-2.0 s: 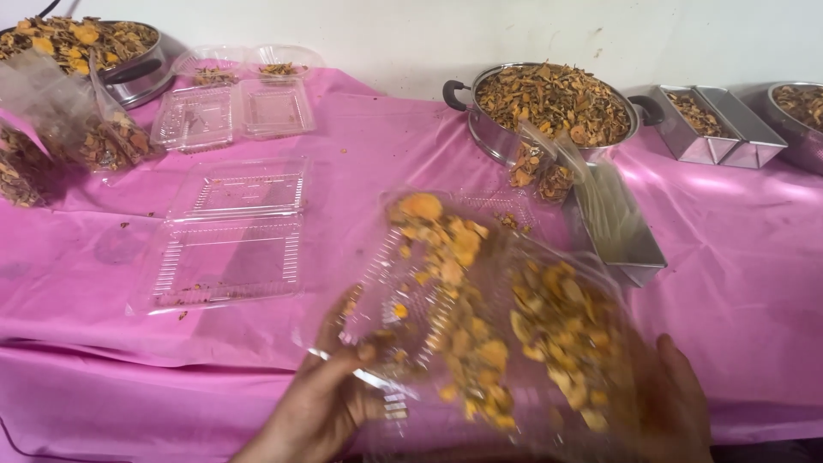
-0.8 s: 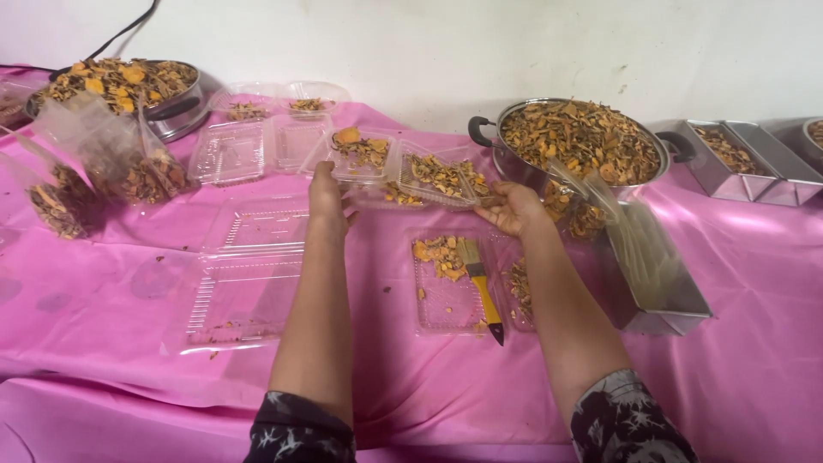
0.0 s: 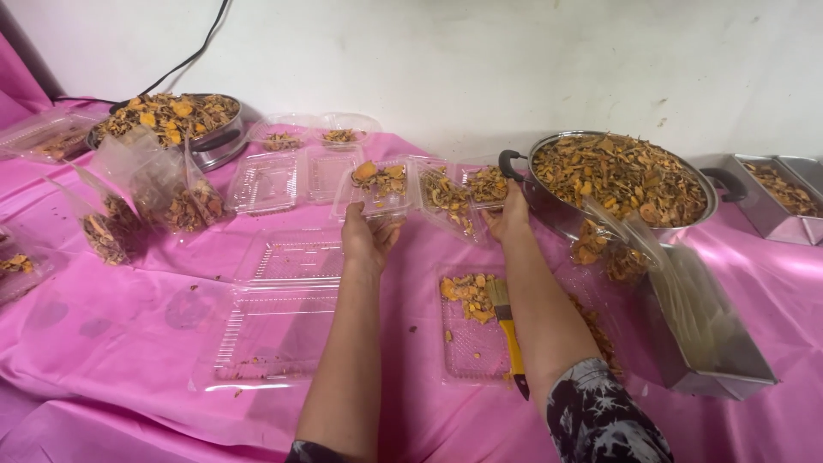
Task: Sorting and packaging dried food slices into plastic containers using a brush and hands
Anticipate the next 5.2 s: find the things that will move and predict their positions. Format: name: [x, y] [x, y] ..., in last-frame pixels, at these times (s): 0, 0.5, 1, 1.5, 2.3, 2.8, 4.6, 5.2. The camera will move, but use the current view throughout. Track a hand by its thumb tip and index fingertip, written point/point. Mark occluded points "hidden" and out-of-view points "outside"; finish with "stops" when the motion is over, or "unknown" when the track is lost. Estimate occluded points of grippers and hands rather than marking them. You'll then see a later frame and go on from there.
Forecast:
clear clamshell container with dried slices: [414, 193] [424, 201] [423, 201] [413, 204] [463, 225] [461, 235] [484, 232] [484, 232]
empty clear clamshell container: [304, 177] [304, 177] [304, 177] [304, 177] [304, 177] [304, 177] [356, 184] [364, 245]
empty clear clamshell container with crumbs: [280, 297] [280, 297] [280, 297] [280, 297] [280, 297] [280, 297] [280, 297] [282, 323]
left hand: [361, 203]/[372, 213] [380, 210]/[371, 222] [379, 216]/[368, 227] [375, 215]/[365, 227] [448, 260]/[432, 270] [412, 276]/[390, 263] [373, 428]/[378, 399] [398, 394]/[392, 382]
right hand: [512, 180]/[510, 195] [495, 194]/[516, 200] [495, 175]/[486, 192] [481, 168]/[473, 184] [518, 228]/[521, 192] [476, 241]/[461, 211] [411, 188]/[402, 185] [297, 288]/[300, 288]

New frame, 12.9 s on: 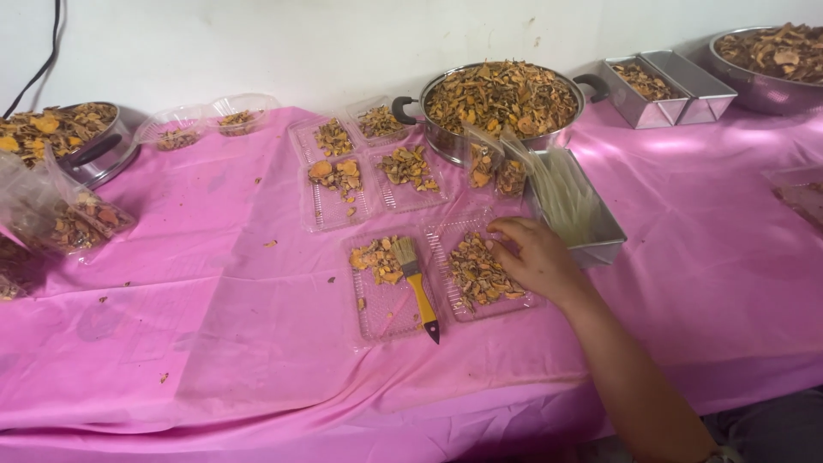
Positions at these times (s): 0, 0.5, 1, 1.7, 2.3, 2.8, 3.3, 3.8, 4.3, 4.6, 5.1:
yellow-handled brush: [418, 286] [418, 286] [421, 275] [479, 204] [454, 213] [449, 215] [454, 175] [429, 212] [441, 210] [446, 202] [477, 180]
round orange dried slice: hidden hidden hidden hidden hidden hidden [368, 188] [372, 219] [375, 240] stops
right hand: [491, 244]/[487, 228] [481, 257]/[475, 241] [454, 305]/[425, 305] [477, 208]/[475, 190] [483, 170]/[476, 176] [479, 180]/[472, 185] [478, 154]/[480, 156] [433, 217]/[447, 212] [443, 211]/[450, 201] [447, 204]/[456, 194] [478, 177]/[487, 173]

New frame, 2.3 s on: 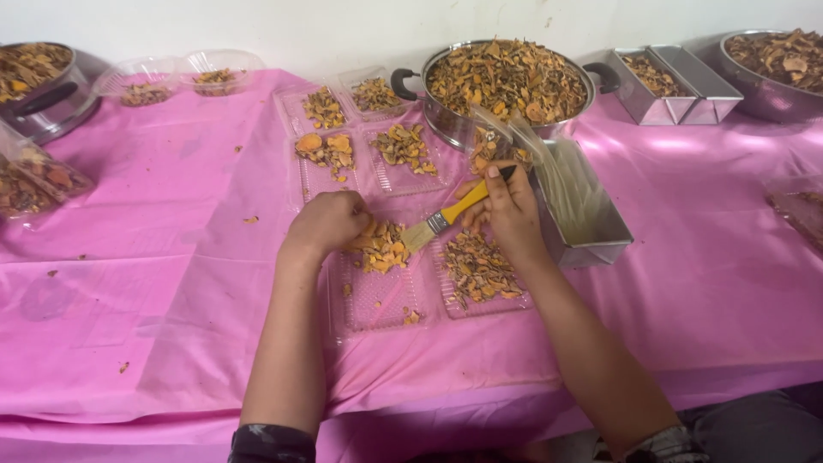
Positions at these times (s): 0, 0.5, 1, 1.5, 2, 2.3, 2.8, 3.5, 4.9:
yellow-handled brush: [457, 208] [451, 210] [461, 172] [431, 212] [442, 211] [450, 204] [488, 184] [430, 223] [427, 269]
round orange dried slice: hidden hidden [364, 175] [369, 211] [371, 235] stops
left hand: [367, 218]/[364, 216] [379, 227]/[376, 223] [351, 173]/[350, 181] [359, 215]/[373, 202] [354, 224]/[359, 207] [334, 279]/[337, 271] [355, 237]/[344, 241] [340, 229]/[332, 215] [365, 234]/[373, 240]
right hand: [494, 165]/[484, 170] [490, 176]/[480, 180] [495, 149]/[494, 151] [438, 216]/[455, 211] [449, 209]/[458, 199] [455, 202]/[465, 192] [492, 175]/[503, 172] [431, 227]/[424, 217] [465, 245]/[467, 236]

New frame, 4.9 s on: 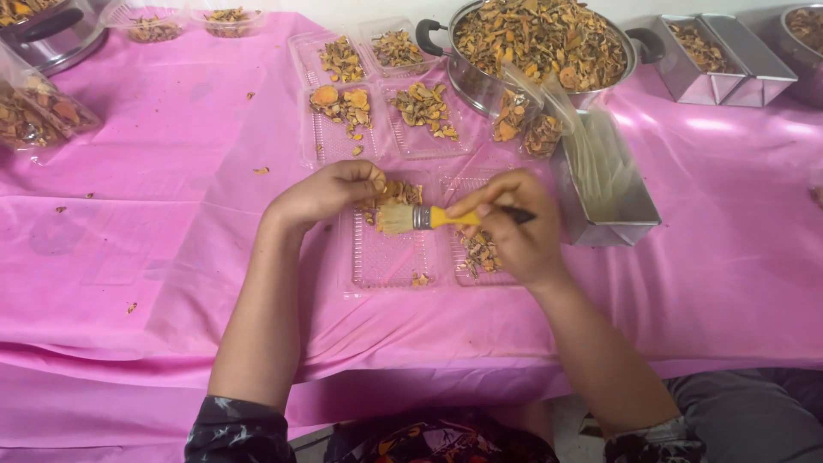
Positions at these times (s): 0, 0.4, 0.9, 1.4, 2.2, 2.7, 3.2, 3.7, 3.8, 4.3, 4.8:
yellow-handled brush: [450, 216] [471, 200] [482, 248] stops
small clear plastic bag: hidden hidden [599, 153] [660, 111] [452, 182] [444, 176] [442, 169] [404, 196] [399, 200] [432, 215] [423, 204]
left hand: [381, 188]/[389, 195] [382, 181]/[385, 187] [373, 180]/[376, 178] [377, 164]/[377, 140] [461, 242]/[429, 129] [456, 233]/[413, 119] [440, 217]/[416, 117] [417, 215]/[444, 178] [399, 216]/[439, 189] [427, 266]/[471, 184] [395, 223]/[435, 152]
right hand: [486, 202]/[489, 194] [495, 191]/[498, 182] [581, 187]/[581, 161] [700, 119]/[706, 147] [454, 120]/[443, 136] [436, 177]/[430, 169] [451, 158]/[438, 143] [437, 231]/[417, 188] [440, 195]/[438, 173] [441, 188]/[443, 190] [444, 194]/[453, 195]

